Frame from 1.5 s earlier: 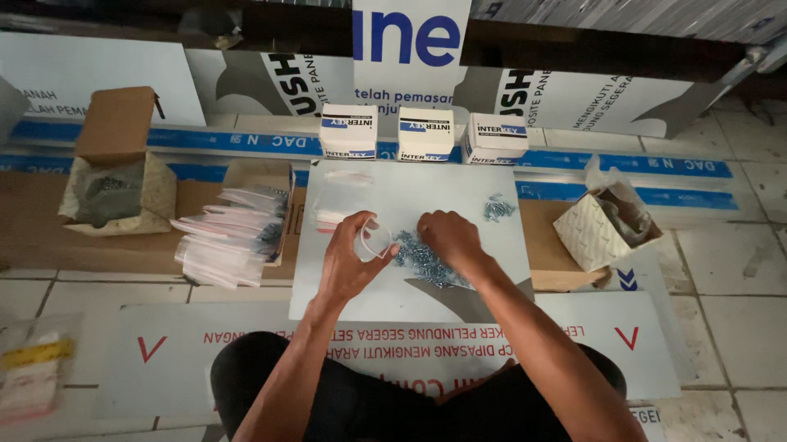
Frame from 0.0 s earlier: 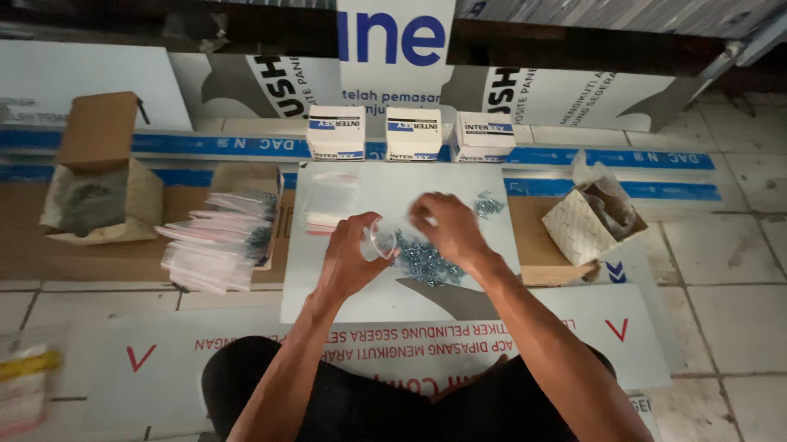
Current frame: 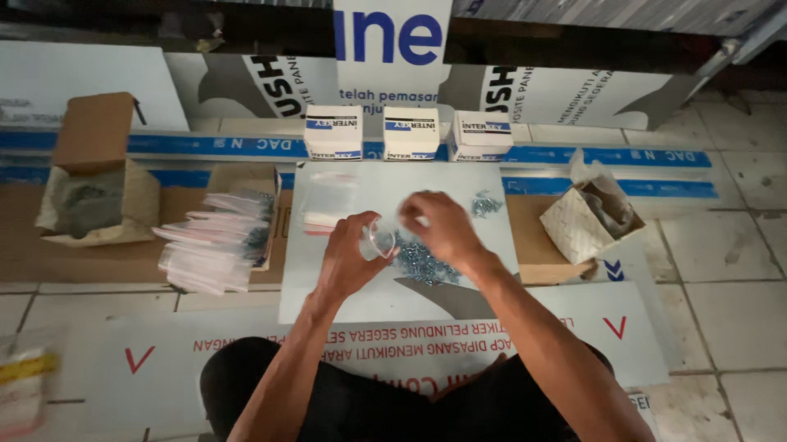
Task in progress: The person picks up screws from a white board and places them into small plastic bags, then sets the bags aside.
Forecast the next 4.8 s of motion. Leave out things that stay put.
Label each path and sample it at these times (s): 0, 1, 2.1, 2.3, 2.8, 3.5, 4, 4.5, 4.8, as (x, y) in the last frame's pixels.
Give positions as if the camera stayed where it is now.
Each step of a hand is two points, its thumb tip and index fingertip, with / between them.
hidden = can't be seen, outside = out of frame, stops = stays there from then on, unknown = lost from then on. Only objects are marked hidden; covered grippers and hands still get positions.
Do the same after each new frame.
right hand: (401, 222)/(402, 217) (458, 257)/(458, 254) (439, 230)/(434, 224) (391, 241)/(388, 227) (459, 269)/(451, 259) (405, 232)/(405, 223) (473, 250)/(468, 244) (463, 249)/(464, 245) (394, 235)/(393, 228)

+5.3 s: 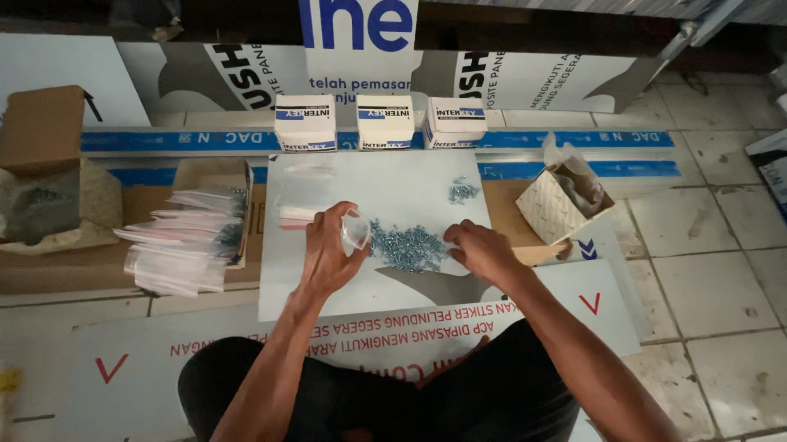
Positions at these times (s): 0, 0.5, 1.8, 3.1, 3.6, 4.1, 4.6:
small clear zip bag: (355, 232) (355, 233) (355, 232) (362, 229) (364, 230) (363, 231) (312, 217)
left hand: (365, 243)/(355, 206) (364, 247)/(353, 208) (364, 246)/(354, 211) (377, 237)/(363, 205) (378, 239)/(366, 206) (375, 237)/(366, 205) (326, 227)/(312, 192)
right hand: (453, 250)/(450, 242) (443, 248)/(442, 239) (456, 241)/(449, 236) (450, 255)/(447, 246) (441, 247)/(446, 243) (392, 214)/(391, 212) (455, 247)/(454, 244)

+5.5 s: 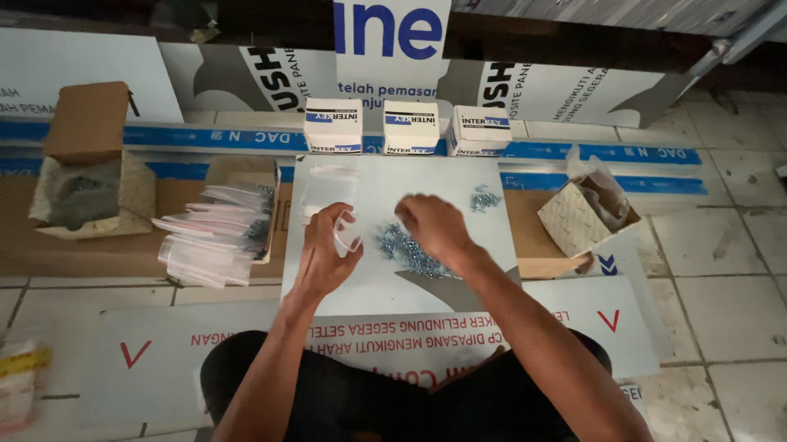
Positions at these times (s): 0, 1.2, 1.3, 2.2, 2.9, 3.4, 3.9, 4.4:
small clear zip bag: (347, 235) (336, 229) (337, 230) (335, 233) (342, 232) (356, 231) (363, 233) (367, 232)
left hand: (358, 242)/(350, 209) (345, 242)/(336, 208) (346, 244)/(336, 208) (349, 243)/(333, 208) (357, 240)/(344, 208) (364, 241)/(355, 207) (374, 241)/(365, 207) (377, 243)/(369, 209)
right hand: (400, 217)/(399, 216) (383, 243)/(377, 237) (387, 243)/(381, 237) (360, 193)/(352, 190) (375, 207)/(376, 208) (377, 208)/(368, 206) (420, 229)/(422, 226) (378, 224)/(374, 218)

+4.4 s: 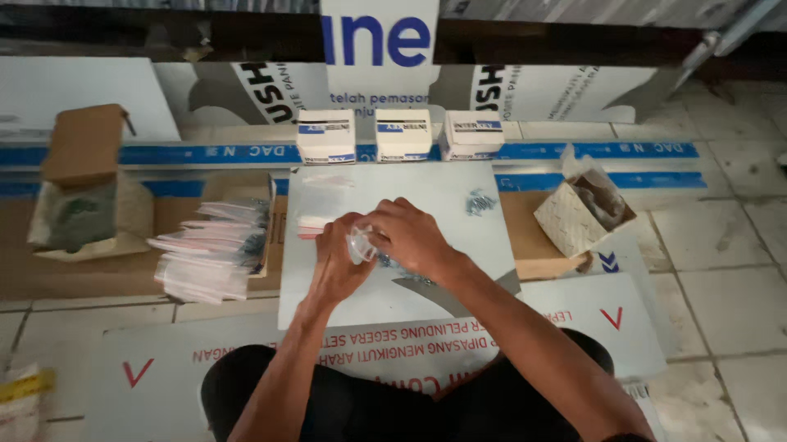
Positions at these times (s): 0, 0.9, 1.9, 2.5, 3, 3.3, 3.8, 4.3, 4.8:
right hand: (370, 235)/(365, 229) (417, 235)/(422, 232) (460, 266)/(459, 261) (383, 243)/(383, 234) (457, 290)/(458, 275) (455, 269)/(455, 263) (391, 237)/(394, 236) (463, 274)/(461, 265) (450, 254)/(454, 253)

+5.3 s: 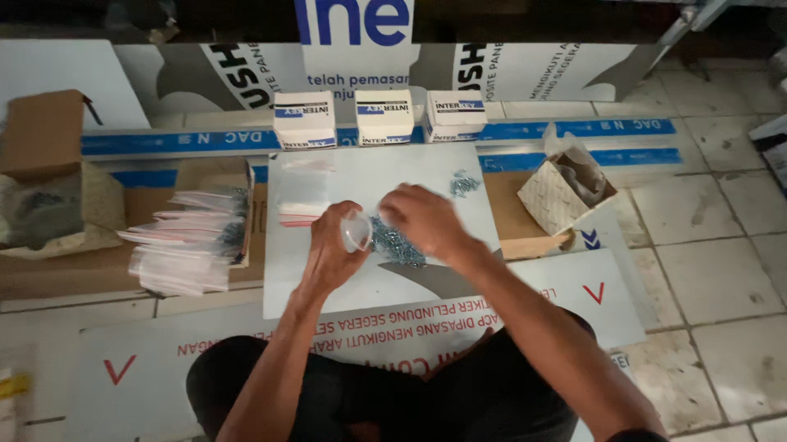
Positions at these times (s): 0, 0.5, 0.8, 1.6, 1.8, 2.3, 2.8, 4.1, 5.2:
right hand: (385, 215)/(385, 212) (448, 235)/(444, 231) (442, 222)/(447, 219) (444, 234)/(437, 223) (439, 238)/(432, 226) (436, 225)/(433, 219) (354, 211)/(352, 209) (451, 226)/(442, 225) (442, 225)/(443, 228)

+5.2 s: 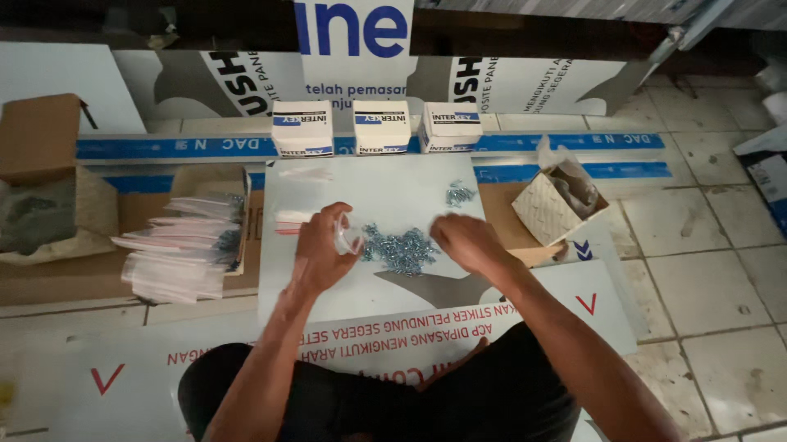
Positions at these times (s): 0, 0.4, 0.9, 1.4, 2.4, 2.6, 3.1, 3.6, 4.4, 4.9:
left hand: (362, 240)/(351, 208) (363, 256)/(358, 217) (366, 252)/(360, 228) (367, 250)/(354, 215) (367, 246)/(349, 214) (366, 246)/(348, 216) (363, 246)/(348, 215) (363, 250)/(349, 217) (363, 243)/(348, 213) (356, 247)/(350, 217)
right hand: (437, 235)/(438, 238) (441, 253)/(442, 248) (359, 241)/(361, 231) (441, 241)/(437, 233) (423, 220)/(424, 218) (444, 240)/(433, 233) (438, 246)/(441, 242) (406, 218)/(409, 211) (447, 237)/(441, 229) (416, 226)/(414, 223)

